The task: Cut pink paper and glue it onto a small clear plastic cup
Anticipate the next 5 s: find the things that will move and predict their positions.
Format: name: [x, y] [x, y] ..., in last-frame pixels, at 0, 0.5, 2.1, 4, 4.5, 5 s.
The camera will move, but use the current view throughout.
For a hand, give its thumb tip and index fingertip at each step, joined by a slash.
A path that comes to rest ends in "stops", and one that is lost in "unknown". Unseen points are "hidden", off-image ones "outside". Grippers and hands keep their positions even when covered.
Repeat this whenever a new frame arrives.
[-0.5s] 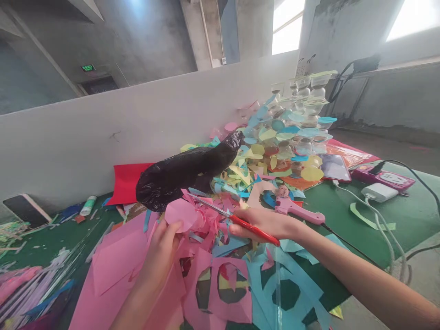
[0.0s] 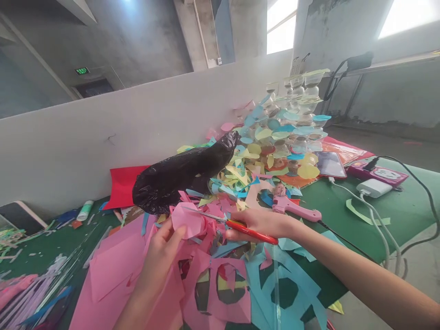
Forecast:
right hand: [224, 241]/[245, 232] [220, 233]/[246, 235] [221, 236]/[243, 233] [217, 234]/[243, 232] [222, 238]/[238, 227] [219, 231]/[237, 229]

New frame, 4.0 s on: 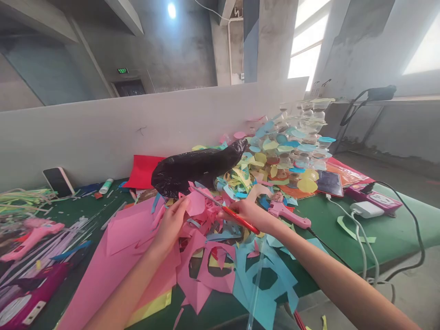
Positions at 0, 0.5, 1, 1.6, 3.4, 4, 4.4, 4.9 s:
red and yellow handled scissors: [228, 210] [229, 210] [228, 212] [229, 204] [234, 199] [236, 196] stops
right hand: [217, 216]/[238, 221] [220, 220]/[235, 218] [218, 215]/[234, 219] [223, 207]/[236, 215] [238, 207]/[240, 201] [240, 202]/[242, 197] stops

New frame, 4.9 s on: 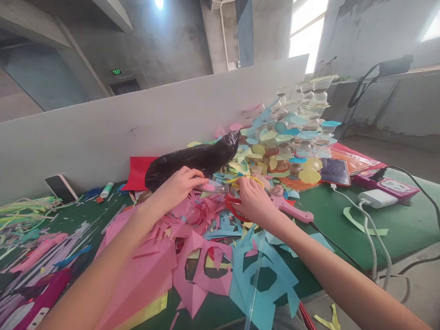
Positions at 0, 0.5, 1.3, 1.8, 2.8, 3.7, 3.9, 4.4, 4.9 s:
red and yellow handled scissors: [231, 192] [229, 196] [231, 192] [232, 193] [231, 194] [232, 200] [229, 201] [227, 206] [222, 208]
small pink paper piece: hidden [181, 206] [181, 206] [181, 206] [181, 206] [181, 206] [181, 206] [175, 197] [180, 193]
small clear plastic cup: [194, 214] [194, 214] [194, 214] [194, 214] [194, 214] [194, 214] [194, 214] [189, 207] [193, 204]
left hand: [194, 182]/[209, 184] [197, 183]/[203, 188] [202, 180]/[204, 184] [190, 170]/[191, 171] [209, 190]/[208, 197] [183, 182]/[185, 188] [183, 187]/[185, 187] [186, 202]/[184, 186] [187, 188]/[196, 180]
right hand: [233, 198]/[237, 191] [230, 203]/[235, 192] [229, 200]/[238, 192] [234, 202]/[239, 192] [232, 201]/[237, 192] [236, 207]/[238, 198] [232, 210]/[234, 200] [228, 205]/[227, 194] [208, 219]/[207, 197]

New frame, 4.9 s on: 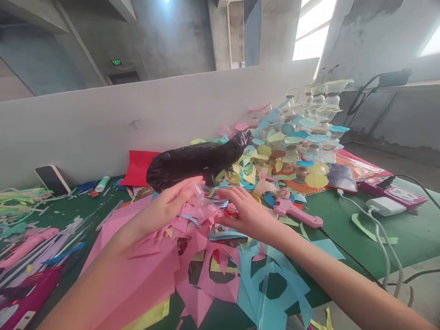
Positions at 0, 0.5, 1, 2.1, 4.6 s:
small pink paper piece: [188, 191] [201, 189] [202, 186] [206, 193] [261, 112]
small clear plastic cup: [201, 203] [213, 201] [213, 198] [217, 198] [264, 118]
left hand: [197, 185]/[204, 177] [206, 188]/[216, 179] [205, 186]/[213, 175] [216, 194]/[215, 171] [163, 182]/[167, 180]
right hand: [216, 220]/[214, 196] [216, 226]/[215, 187] [220, 213]/[219, 186] [220, 201]/[222, 212] [262, 119]/[267, 115]

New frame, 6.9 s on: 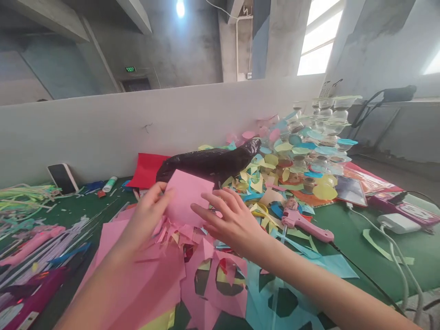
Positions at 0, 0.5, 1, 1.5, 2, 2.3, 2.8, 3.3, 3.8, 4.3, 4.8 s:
pink paper square: [188, 198] [208, 203] [216, 208] [219, 211] [222, 211] [224, 211] [225, 207] [230, 203] [232, 198] [223, 208] [219, 204]
left hand: [178, 187]/[177, 190] [204, 206]/[203, 201] [209, 205]/[210, 211] [213, 212]/[204, 225] [213, 217]/[201, 230] [215, 221]/[202, 233] [213, 220]/[202, 233] [211, 217]/[210, 212] [203, 209]/[201, 219] [213, 216]/[211, 227] [210, 213]/[204, 229]
right hand: [209, 221]/[193, 207] [214, 209]/[216, 210] [217, 207]/[221, 205] [219, 203]/[224, 210] [221, 199]/[228, 208] [224, 198]/[230, 206] [228, 194]/[233, 203] [235, 189]/[239, 198] [238, 186]/[242, 195] [226, 198]/[229, 206] [228, 193]/[232, 193]

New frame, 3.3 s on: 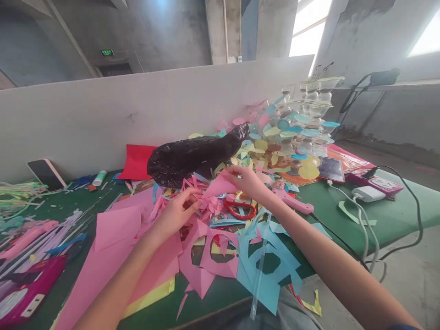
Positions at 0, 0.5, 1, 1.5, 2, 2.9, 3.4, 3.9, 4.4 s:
pink paper square: [220, 186] [222, 182] [214, 191] [210, 187] [213, 182] [217, 185] [216, 182] [212, 182] [216, 183]
left hand: [203, 200]/[202, 196] [194, 194]/[194, 203] [205, 199]/[204, 209] [202, 197]/[197, 212] [206, 196]/[206, 212] [209, 197]/[208, 213] [209, 195]/[204, 212] [205, 195]/[201, 211] [209, 200]/[206, 217]
right hand: [224, 173]/[229, 182] [228, 170]/[232, 178] [216, 181]/[220, 189] [218, 177]/[221, 177] [199, 203]/[204, 215] [204, 201]/[205, 215] [214, 190]/[221, 197] [226, 165]/[240, 186] [227, 162]/[238, 182]

